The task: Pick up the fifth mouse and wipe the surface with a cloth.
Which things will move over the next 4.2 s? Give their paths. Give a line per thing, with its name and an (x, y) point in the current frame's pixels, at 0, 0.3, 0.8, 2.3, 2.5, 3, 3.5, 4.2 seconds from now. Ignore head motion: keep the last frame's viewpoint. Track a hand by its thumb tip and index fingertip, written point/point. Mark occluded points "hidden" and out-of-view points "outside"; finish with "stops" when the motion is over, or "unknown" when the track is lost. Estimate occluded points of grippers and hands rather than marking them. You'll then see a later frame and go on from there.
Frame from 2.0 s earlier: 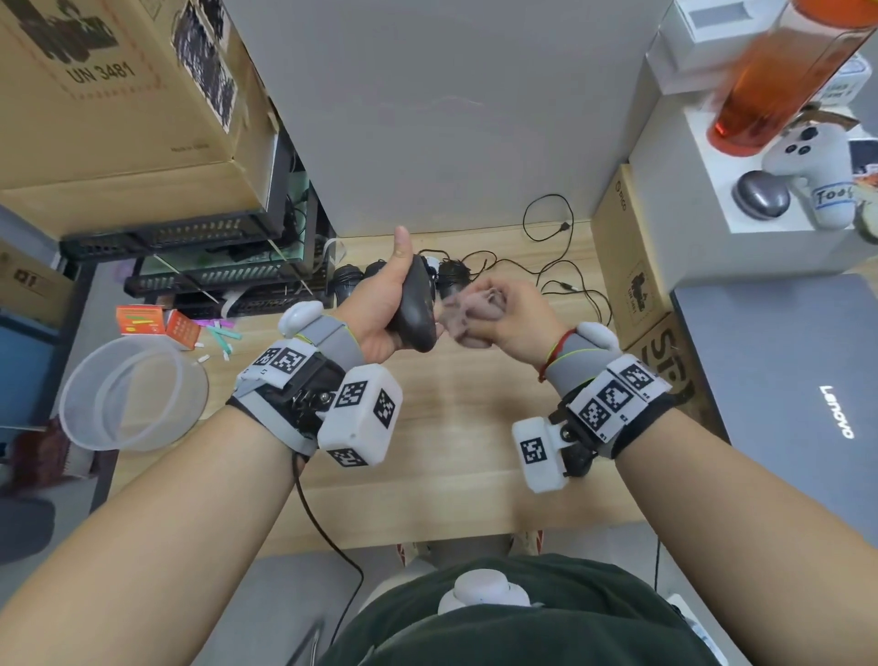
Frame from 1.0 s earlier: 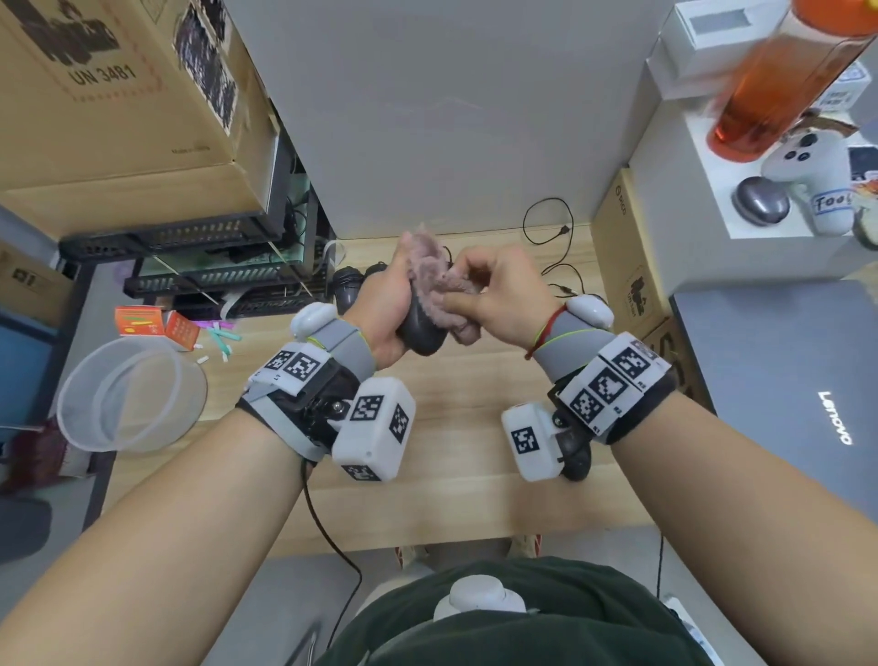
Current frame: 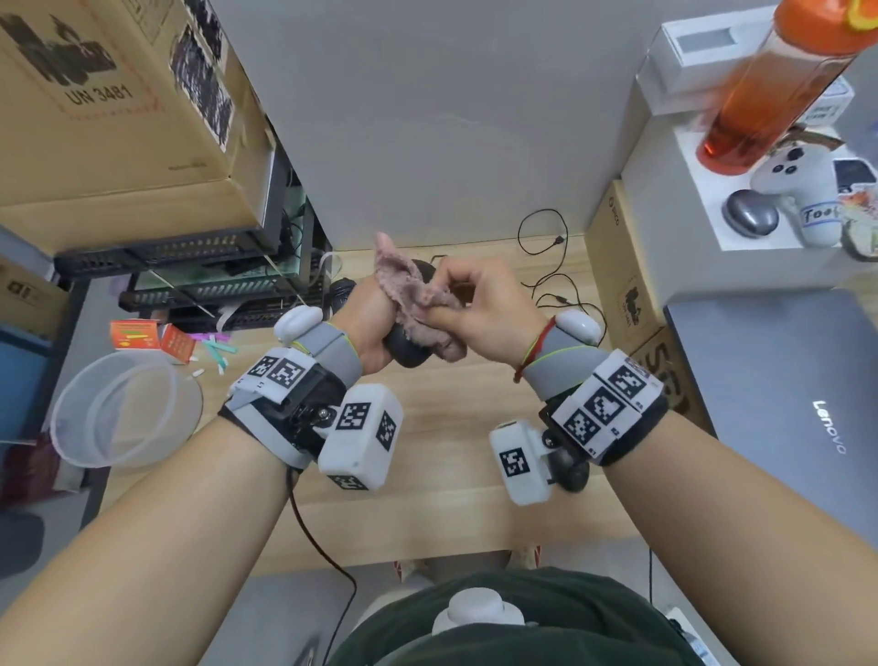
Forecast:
black wired mouse: (409, 327) (419, 320) (416, 320) (419, 338) (401, 325) (400, 311) (383, 351) (380, 362)
pinkish cloth: (416, 295) (447, 279) (431, 267) (410, 311) (423, 311) (464, 293) (473, 287) (457, 330)
left hand: (393, 241)/(444, 290) (402, 238)/(450, 277) (422, 254)/(452, 281) (393, 268)/(439, 292) (389, 277)/(422, 284) (386, 258)/(408, 271) (415, 295)/(418, 314) (428, 306)/(420, 337)
right hand: (417, 314)/(437, 308) (442, 279)/(464, 286) (431, 271)/(436, 258) (412, 350)/(401, 338) (443, 342)/(433, 334) (470, 301)/(466, 307) (469, 282)/(477, 284) (458, 325)/(453, 332)

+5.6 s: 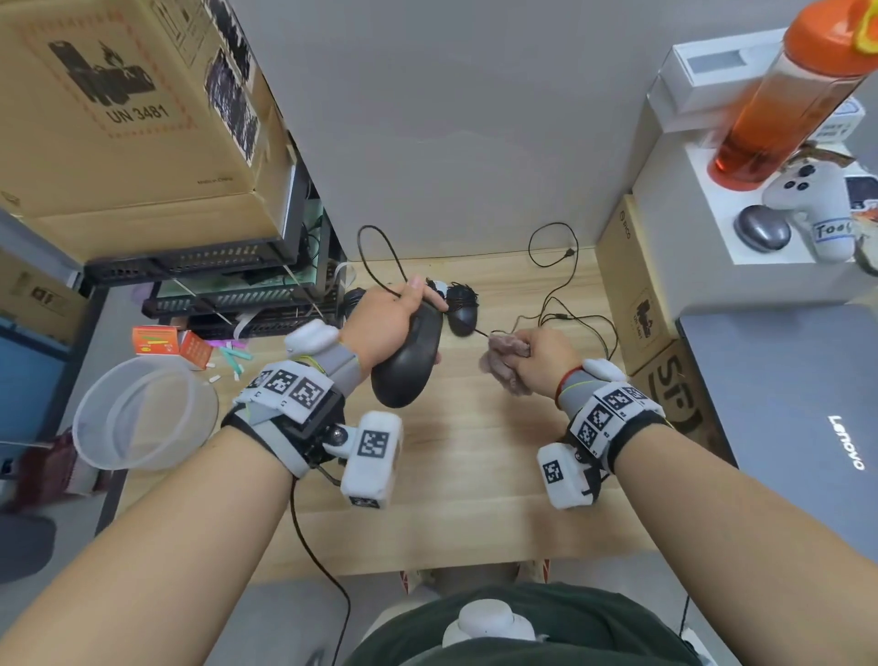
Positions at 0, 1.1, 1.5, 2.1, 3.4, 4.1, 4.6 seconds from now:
black wired mouse: (409, 357) (414, 363) (383, 348) (417, 367) (415, 372) (404, 367) (379, 345)
pinkish cloth: (503, 361) (467, 346) (546, 351) (472, 317) (485, 323) (483, 350) (539, 375)
left hand: (418, 273)/(445, 311) (426, 287)/(449, 314) (391, 274)/(408, 308) (426, 254)/(468, 324) (462, 302)/(438, 340) (424, 285)/(438, 328) (392, 273)/(405, 304)
right hand: (510, 358)/(506, 364) (469, 350)/(478, 358) (548, 354)/(548, 361) (459, 324)/(482, 330) (472, 332)/(497, 342) (481, 351)/(496, 361) (538, 370)/(544, 383)

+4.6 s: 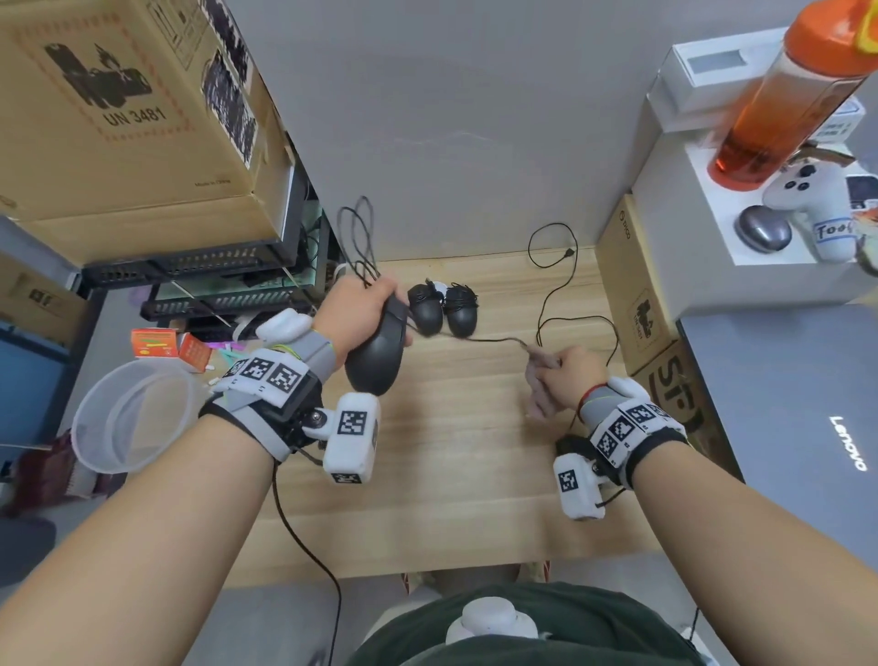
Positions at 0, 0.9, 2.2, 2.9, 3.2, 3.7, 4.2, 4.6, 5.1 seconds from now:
black wired mouse: (379, 347) (429, 386) (401, 385) (377, 419) (377, 400) (375, 324) (409, 271) (409, 274) (410, 279)
pinkish cloth: (540, 379) (497, 339) (518, 338) (492, 433) stops
left hand: (392, 276)/(404, 306) (478, 331)/(465, 354) (436, 330)/(432, 348) (440, 357)/(422, 390) (443, 297)/(421, 344) (359, 188)/(387, 249) (420, 229)/(441, 283) (424, 258)/(428, 273) (429, 266)/(431, 278)
right hand: (539, 371)/(545, 385) (491, 350)/(492, 345) (517, 334)/(525, 340) (502, 385)/(516, 389) (503, 298)/(490, 288) (404, 289)/(414, 312) (422, 271)/(422, 258) (419, 276)/(429, 301) (415, 298)/(435, 314)

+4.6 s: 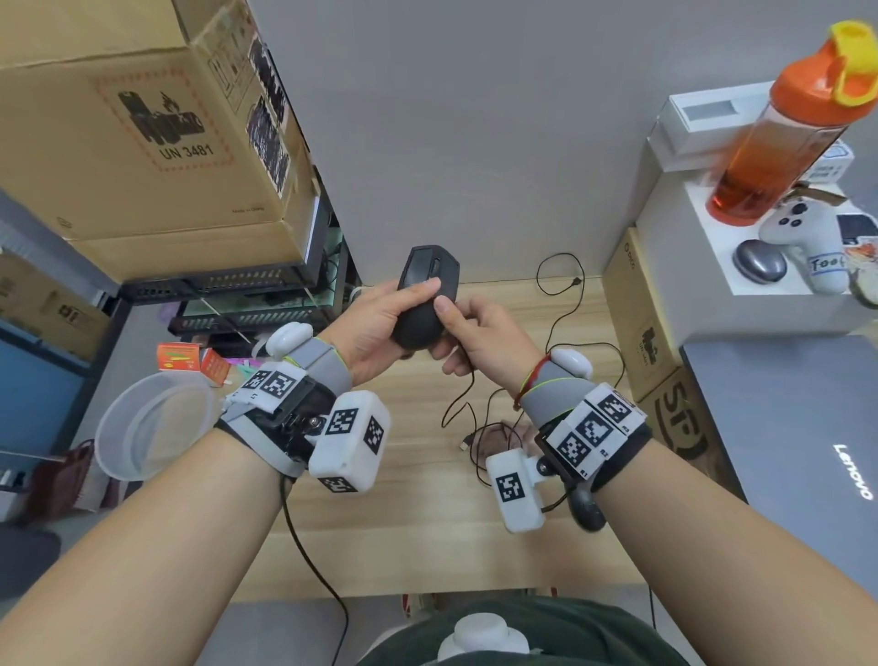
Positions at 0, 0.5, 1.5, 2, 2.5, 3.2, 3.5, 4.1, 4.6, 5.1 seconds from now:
black wired mouse: (425, 295) (425, 300) (456, 344) (446, 282) (441, 334) (441, 281) (434, 314) (453, 285) (441, 317) (455, 274)
left hand: (440, 281)/(443, 295) (444, 289)/(445, 300) (458, 366)/(464, 335) (451, 302)/(436, 271) (444, 349)/(448, 323) (448, 298)/(439, 267) (437, 329)/(439, 299) (451, 307)/(448, 271) (442, 347)/(439, 307) (460, 303)/(451, 258)
right hand: (435, 297)/(443, 321) (430, 317)/(447, 333) (456, 305)/(471, 307) (467, 310)/(462, 333) (446, 300)/(457, 320) (456, 328)/(455, 348) (449, 317)/(453, 338) (471, 316)/(467, 330) (451, 291)/(459, 312) (470, 315)/(465, 336)

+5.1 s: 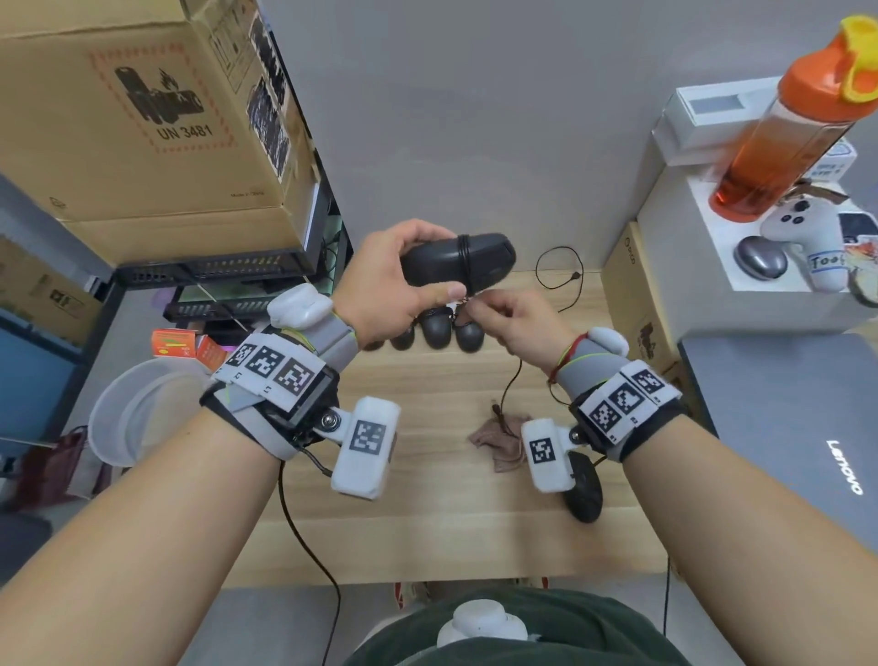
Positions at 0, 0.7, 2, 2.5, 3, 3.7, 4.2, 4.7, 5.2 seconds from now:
black wired mouse: (458, 262) (471, 307) (456, 268) (430, 285) (437, 283) (443, 286) (447, 292) (448, 312) (465, 343)
left hand: (463, 292)/(455, 246) (460, 332)/(465, 291) (458, 292)/(448, 252) (449, 291)/(412, 263) (436, 273)/(439, 254) (447, 277)/(453, 254) (454, 290)/(462, 262) (458, 301)/(457, 286) (493, 340)/(478, 322)
right hand: (472, 304)/(467, 325) (482, 250)/(489, 272) (477, 301)/(478, 322) (458, 294)/(462, 299) (463, 289)/(473, 278) (465, 297)/(481, 288) (462, 290)/(489, 292) (467, 290)/(476, 285) (474, 274)/(480, 280)

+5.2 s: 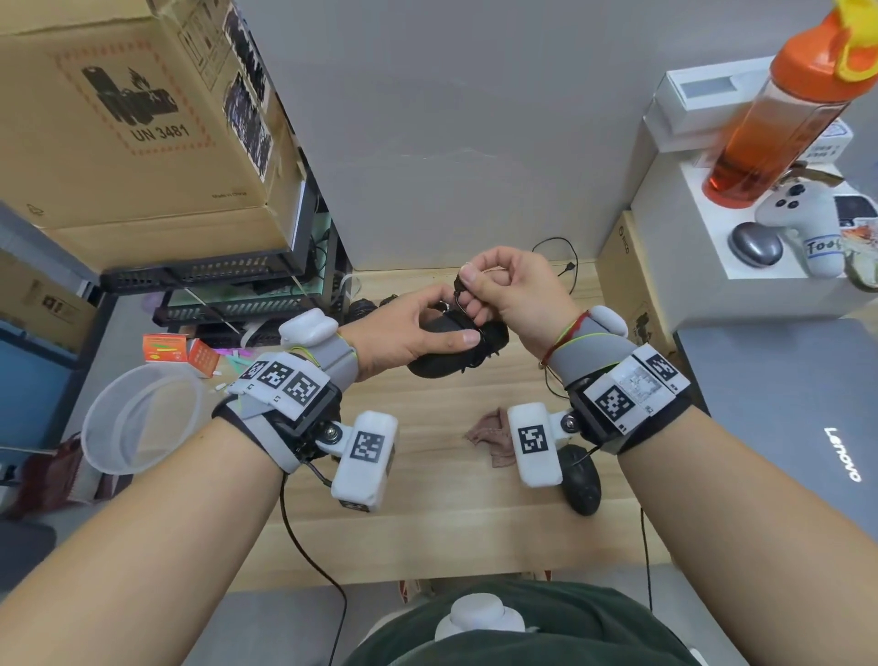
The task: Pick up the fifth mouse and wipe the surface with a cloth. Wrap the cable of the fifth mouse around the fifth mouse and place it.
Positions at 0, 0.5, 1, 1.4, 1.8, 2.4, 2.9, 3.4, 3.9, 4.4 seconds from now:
black wired mouse: (454, 342) (455, 341) (447, 358) (437, 385) (433, 425) (425, 406) (432, 384) (442, 363) (440, 364) (428, 376)
pinkish cloth: (490, 434) (490, 434) (490, 434) (490, 434) (484, 424) (453, 373) (459, 348) (470, 322) (469, 314) (447, 330)
left hand: (482, 338)/(467, 320) (474, 348)/(472, 323) (466, 336)/(443, 333) (460, 373)/(451, 371) (452, 425)/(436, 405) (450, 398)/(441, 391) (467, 390)/(446, 355) (478, 358)/(451, 329) (475, 356)/(441, 339) (469, 374)/(433, 340)
right hand: (461, 271)/(468, 277) (469, 282)/(476, 284) (446, 324)/(463, 323) (472, 348)/(474, 362) (481, 460)/(479, 442) (443, 390)/(447, 379) (444, 356)/(457, 352) (456, 330)/(472, 326) (453, 325)/(467, 319) (428, 346)/(440, 328)

